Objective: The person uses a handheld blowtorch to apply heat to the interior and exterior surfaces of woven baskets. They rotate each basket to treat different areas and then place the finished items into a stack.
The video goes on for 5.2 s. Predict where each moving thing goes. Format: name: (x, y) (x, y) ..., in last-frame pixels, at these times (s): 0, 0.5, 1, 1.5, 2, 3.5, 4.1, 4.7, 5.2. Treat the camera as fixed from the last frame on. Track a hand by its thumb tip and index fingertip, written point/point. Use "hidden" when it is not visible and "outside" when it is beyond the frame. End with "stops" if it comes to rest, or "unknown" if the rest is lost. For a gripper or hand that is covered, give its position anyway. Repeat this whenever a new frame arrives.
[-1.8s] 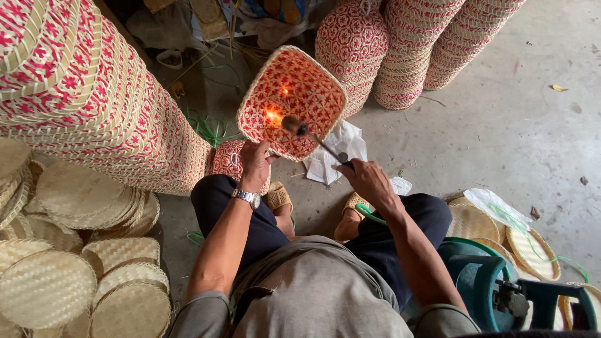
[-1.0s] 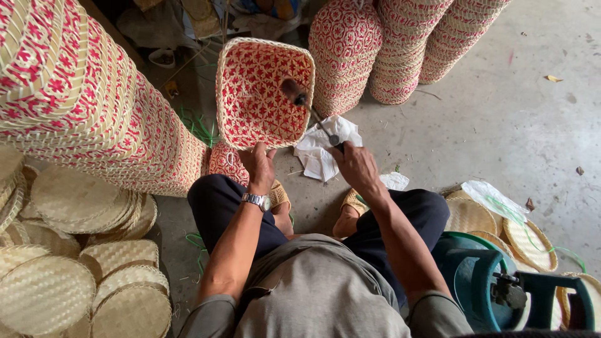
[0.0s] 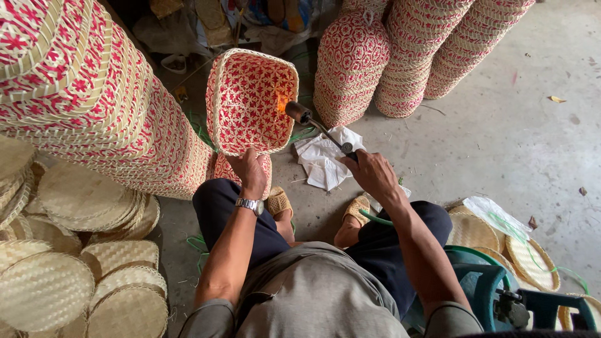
gas blowtorch with green hose: (331, 138) (340, 125) (344, 126) (343, 130) (336, 118) (356, 127) (366, 130) (361, 126) (374, 153)
red-patterned woven basket: (253, 102) (257, 109) (262, 113) (256, 113) (276, 123) (271, 130) (269, 130) (275, 140) (273, 125)
left hand: (253, 150)/(233, 139) (250, 151)/(236, 137) (244, 149)/(237, 143) (233, 147)/(227, 148) (250, 151)/(244, 153) (241, 142)/(237, 140) (232, 137)/(225, 117) (237, 140)/(236, 137) (247, 153)/(242, 147)
right hand: (341, 159)/(358, 164) (350, 149)/(366, 156) (356, 152)/(370, 162) (361, 160)/(370, 166) (349, 146)/(355, 148) (382, 150)/(385, 162) (390, 148)/(390, 160) (385, 146)/(388, 160) (394, 170)/(396, 184)

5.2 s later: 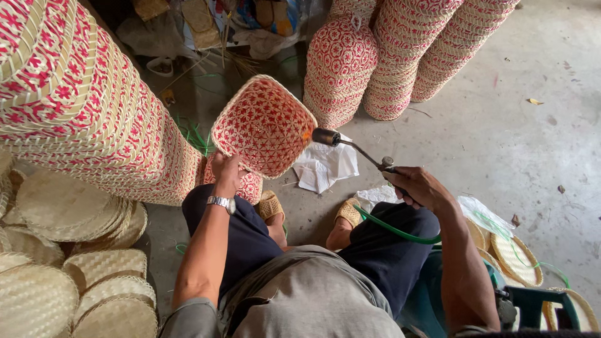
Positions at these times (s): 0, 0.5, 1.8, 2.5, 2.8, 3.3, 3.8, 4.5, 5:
gas blowtorch with green hose: (366, 156) (339, 141) (338, 106) (341, 113) (328, 113) (331, 116) (338, 113) (329, 108) (331, 96)
red-patterned woven basket: (264, 127) (251, 120) (281, 146) (231, 160) (230, 154) (234, 159) (240, 155) stops
left hand: (239, 155)/(233, 150) (263, 162)/(261, 155) (263, 149)/(263, 147) (202, 156)/(197, 162) (246, 165)/(218, 153) (238, 172)/(216, 153) (263, 231)/(251, 219) (254, 216)/(246, 215) (342, 140)/(341, 131)
right hand: (387, 172)/(388, 187) (353, 166)/(358, 180) (338, 141)/(345, 148) (343, 148)/(351, 158) (332, 147)/(340, 157) (338, 151)/(344, 158) (344, 158)/(352, 162) (341, 156)/(351, 148) (340, 145)/(351, 132)

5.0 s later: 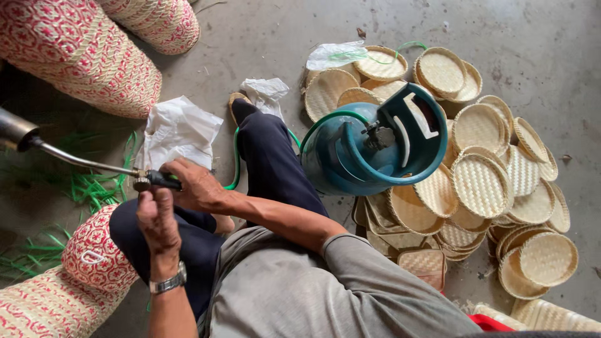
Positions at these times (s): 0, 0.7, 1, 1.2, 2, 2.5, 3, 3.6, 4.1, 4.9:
gas blowtorch with green hose: (89, 164) (106, 163) (105, 166) (105, 161) (102, 152) (137, 127) (147, 84) (156, 72) (150, 72) (138, 171)
red-patterned woven basket: (42, 28) (42, 28) (42, 28) (42, 28) (42, 28) (42, 28) (42, 28) (36, 43) (24, 60) outside
short stack of red-patterned woven baskets: (105, 73) (105, 73) (105, 73) (105, 73) (105, 73) (105, 73) (105, 73) (105, 73) (80, 74) outside
left hand: (156, 193)/(151, 176) (167, 171)/(165, 167) (168, 172)/(167, 167) (170, 171)/(168, 166) (165, 161)/(168, 157) (188, 146)/(188, 141) (157, 154)/(153, 154) (60, 22)/(31, 5) (57, 62)/(37, 54) outside
right hand: (166, 189)/(161, 168) (399, 108)/(420, 103) (408, 114)/(429, 108) (408, 109)/(432, 111) (410, 115)/(444, 103) (197, 168)/(188, 143) (182, 124)/(195, 119) (193, 115)/(196, 107) (187, 112)/(188, 101) (191, 173)/(199, 168)

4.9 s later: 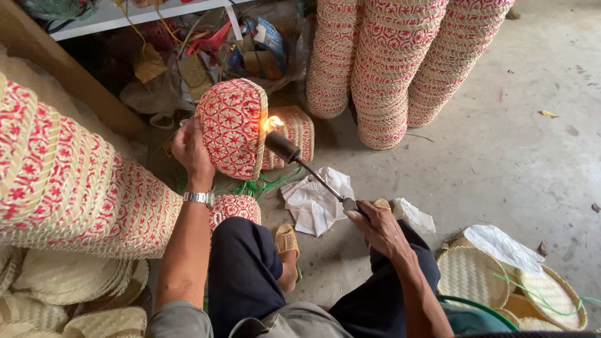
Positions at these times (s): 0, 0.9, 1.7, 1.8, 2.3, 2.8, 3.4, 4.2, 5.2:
gas blowtorch with green hose: (321, 181) (334, 186) (335, 177) (333, 177) (333, 179) (329, 189) (316, 203) (300, 155) (317, 181)
red-patterned woven basket: (231, 129) (202, 174) (198, 190) (197, 190) (193, 177) (183, 160) (184, 153) (223, 176) (202, 171)
left hand: (195, 122)/(196, 118) (157, 152)/(160, 149) (159, 180)/(169, 173) (161, 181)/(172, 173) (158, 178)/(171, 164) (144, 175)/(161, 155) (140, 176)/(157, 153) (181, 180)/(192, 168) (166, 185)/(176, 168)
right hand: (351, 210)/(354, 210) (372, 219)/(374, 218) (370, 210)/(377, 218) (370, 212)/(376, 218) (366, 214)/(372, 215) (361, 219)/(365, 218) (350, 224)/(364, 232) (330, 186)/(341, 197) (348, 207)/(356, 209)

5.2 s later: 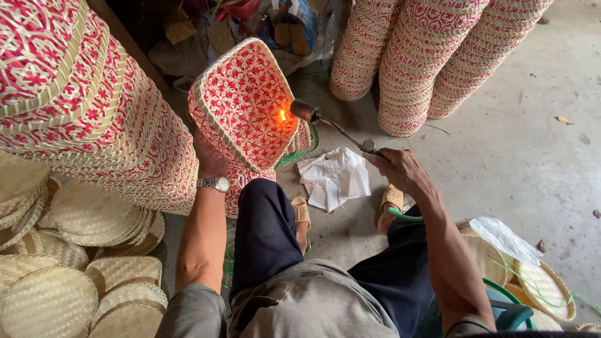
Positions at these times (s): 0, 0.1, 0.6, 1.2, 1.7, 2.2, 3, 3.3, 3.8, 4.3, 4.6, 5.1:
gas blowtorch with green hose: (345, 133) (338, 132) (319, 125) (353, 87) (341, 85) (313, 147) (310, 127) (320, 131) (338, 116) (347, 132) (348, 128) (341, 146)
red-patterned woven basket: (244, 105) (249, 109) (273, 116) (296, 131) (324, 164) (302, 120) (292, 117) (278, 117) (268, 117) (262, 110) (257, 107) (249, 101)
left hand: (204, 119)/(214, 106) (205, 120)/(216, 105) (231, 131)/(245, 119) (263, 141)/(282, 135) (274, 168)/(279, 166) (271, 161)/(276, 156) (275, 162)/(274, 162) (271, 161)/(272, 156) (256, 159)/(251, 152) (250, 154)/(248, 154) (250, 153)/(251, 144) (248, 146)/(244, 149)
right hand: (371, 158)/(377, 164) (366, 158)/(373, 162) (349, 157)/(359, 158) (353, 140)/(362, 137) (353, 129)/(365, 124) (335, 175)/(340, 175) (327, 162)/(332, 161) (335, 167)/(343, 169) (361, 149)/(366, 155) (365, 158)/(372, 175) (363, 159)/(371, 178) (362, 173)/(371, 191)

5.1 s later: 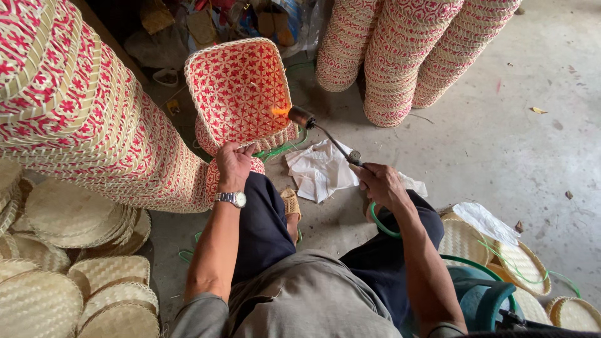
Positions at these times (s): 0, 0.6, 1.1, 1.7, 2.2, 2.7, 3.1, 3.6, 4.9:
gas blowtorch with green hose: (333, 141) (319, 144) (313, 121) (356, 106) (352, 99) (353, 139) (362, 128) (363, 133) (344, 138)
red-patterned woven basket: (239, 96) (276, 96) (298, 109) (301, 130) (308, 138) (265, 119) (254, 120) (245, 118) (231, 85)
left hand: (238, 142)/(234, 145) (256, 142)/(248, 144) (264, 147)/(262, 142) (263, 164)/(270, 163) (299, 180)/(301, 167) (229, 114)/(231, 118) (208, 116)/(211, 121) (193, 112)/(199, 116) (186, 118)/(211, 101)
right hand: (354, 167)/(364, 185) (336, 170)/(343, 182) (333, 159)/(341, 161) (344, 150)/(358, 150) (351, 146)/(362, 144) (382, 175)/(380, 170) (385, 165)/(387, 168) (386, 165)/(390, 173) (369, 176)/(372, 179)

